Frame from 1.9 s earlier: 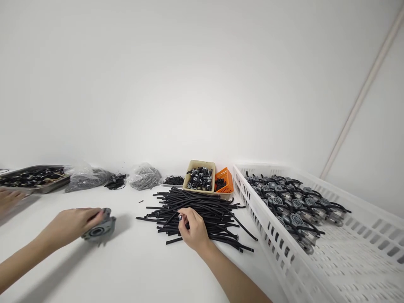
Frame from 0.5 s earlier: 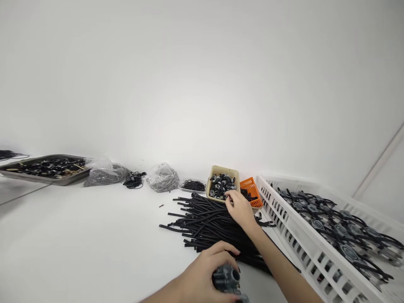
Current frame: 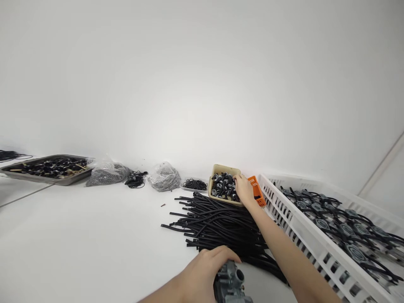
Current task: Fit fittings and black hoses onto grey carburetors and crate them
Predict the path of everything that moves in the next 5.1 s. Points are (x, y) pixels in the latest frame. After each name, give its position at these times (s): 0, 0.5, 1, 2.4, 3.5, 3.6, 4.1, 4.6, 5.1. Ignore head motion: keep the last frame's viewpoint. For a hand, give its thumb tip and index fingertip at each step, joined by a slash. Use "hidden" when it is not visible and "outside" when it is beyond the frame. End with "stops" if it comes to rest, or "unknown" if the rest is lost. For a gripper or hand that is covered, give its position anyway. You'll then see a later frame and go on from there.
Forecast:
grey carburetor: (231, 284) (227, 281) (218, 274) stops
black elbow cap fitting: hidden (239, 194) (232, 232) (233, 235) (233, 240) (233, 240) (230, 236) (228, 234) (229, 233)
left hand: outside/(240, 266) (229, 300)/(234, 261) (219, 271)/(223, 259) (219, 268)/(221, 259) (220, 273)/(224, 245) (221, 274)/(224, 243) (219, 274)/(223, 227) (218, 271)/(222, 222) (218, 272)/(222, 223)
right hand: (236, 180)/(231, 179) (243, 194)/(244, 192) (237, 226)/(236, 226) (227, 242)/(227, 238) (231, 249)/(226, 245) (231, 249)/(227, 245) (228, 251)/(231, 244) (226, 248)/(226, 247) (228, 251)/(234, 247)

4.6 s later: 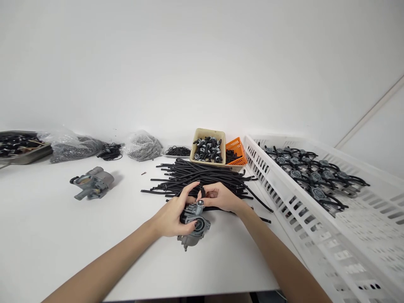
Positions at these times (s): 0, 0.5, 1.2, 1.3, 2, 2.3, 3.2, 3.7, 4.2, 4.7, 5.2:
right hand: (197, 205)/(200, 203) (199, 207)/(209, 203) (202, 211)/(204, 205) (202, 211)/(199, 204) (197, 209)/(198, 194) (206, 191)/(210, 195) (207, 190)/(204, 188) (202, 184)/(197, 183) (207, 179)/(210, 188) (207, 185)/(214, 191) (210, 192)/(207, 188)

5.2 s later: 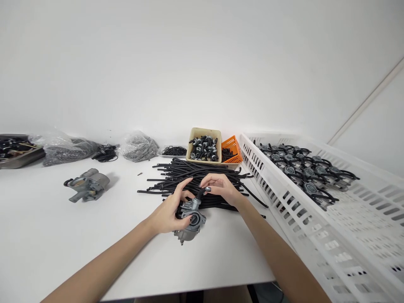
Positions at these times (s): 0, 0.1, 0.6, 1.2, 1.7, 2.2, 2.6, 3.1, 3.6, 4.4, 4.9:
black elbow cap fitting: (201, 193) (201, 193) (199, 192) (201, 194) (201, 193) (199, 193) (199, 192) (200, 192) (200, 191) (194, 184) (195, 183)
left hand: (191, 217)/(191, 180) (190, 216)/(191, 180) (190, 219)/(190, 179) (191, 217)/(190, 178) (191, 217)/(190, 178) (190, 218)/(189, 178) (190, 218)/(189, 178) (190, 216)/(189, 178) (191, 216)/(189, 177) (191, 206)/(183, 172) (191, 204)/(179, 169)
right hand: (205, 190)/(202, 187) (205, 189)/(201, 187) (197, 185)/(194, 181) (200, 183)/(207, 187) (203, 186)/(217, 190) (200, 192)/(194, 192) (200, 184)/(194, 189) (198, 190)/(197, 192) (199, 207)/(191, 173) (191, 196)/(190, 169) (192, 185)/(194, 172)

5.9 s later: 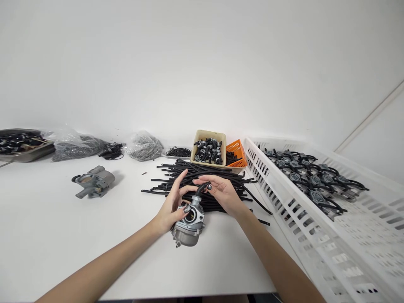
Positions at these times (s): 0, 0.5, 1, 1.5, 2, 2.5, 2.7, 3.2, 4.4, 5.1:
grey carburetor: (189, 222) (193, 223) (193, 224) (195, 224) (193, 222) (196, 216) (198, 214) (188, 201) (164, 174) (167, 175)
black elbow cap fitting: (202, 189) (203, 193) (203, 193) (204, 193) (204, 191) (204, 190) (204, 190) (195, 171) (157, 149) (161, 151)
left hand: (189, 208)/(187, 171) (198, 212)/(189, 172) (198, 213)/(188, 171) (198, 214)/(189, 172) (197, 212)/(187, 170) (195, 212)/(189, 169) (189, 212)/(200, 180) (180, 190)/(195, 177) (155, 162)/(167, 166) (159, 166)/(169, 168)
right hand: (206, 185)/(198, 179) (201, 188)/(201, 187) (203, 195)/(197, 193) (201, 196)/(199, 196) (201, 207)/(197, 195) (197, 201)/(196, 197) (199, 200)/(196, 197) (210, 179)/(206, 174) (207, 184)/(205, 187) (245, 165)/(249, 161)

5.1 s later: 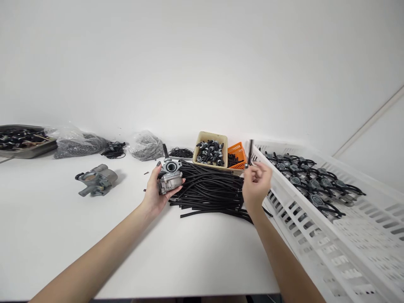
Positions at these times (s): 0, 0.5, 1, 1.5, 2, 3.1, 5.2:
grey carburetor: (170, 175) (174, 178) (174, 179) (181, 183) (179, 182) (179, 184) (185, 191)
black elbow cap fitting: (165, 151) (171, 153) (170, 152) (181, 158) (179, 158) (176, 158) (186, 164)
black rubber hose: (250, 157) (227, 175) (231, 175) (238, 225) (233, 216) (233, 225) (197, 178)
left hand: (162, 166)/(173, 168) (172, 169)/(175, 170) (171, 168)/(171, 165) (179, 177)/(175, 167) (177, 177)/(173, 167) (176, 176)/(175, 169) (172, 172)/(189, 177)
right hand: (248, 167)/(252, 164) (240, 164)/(243, 169) (234, 168)/(237, 173) (196, 190)/(201, 192) (192, 200)/(198, 202) (187, 202)/(194, 200) (190, 198)/(199, 189)

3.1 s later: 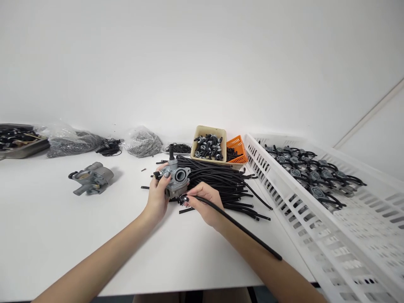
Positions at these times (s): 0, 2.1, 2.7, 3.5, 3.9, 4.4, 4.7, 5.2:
grey carburetor: (176, 180) (183, 187) (182, 192) (186, 198) (188, 183) (173, 176) (174, 176) (178, 180)
black elbow cap fitting: (172, 153) (183, 160) (183, 163) (190, 166) (186, 155) (179, 155) (181, 154) (183, 156)
black rubber hose: (232, 221) (195, 173) (196, 196) (167, 179) (180, 192) (182, 183) (183, 184) (185, 182)
left hand: (172, 172)/(171, 165) (168, 168)/(187, 172) (172, 177)/(188, 173) (179, 176)/(195, 182) (181, 177)/(185, 171) (176, 173)/(167, 162) (178, 174)/(167, 161) (179, 174)/(172, 166)
right hand: (184, 198)/(192, 196) (188, 194)/(196, 185) (181, 207)/(195, 187) (186, 224)/(196, 165) (196, 189)/(204, 163) (192, 188)/(193, 192) (188, 195)/(186, 195) (196, 190)/(192, 191)

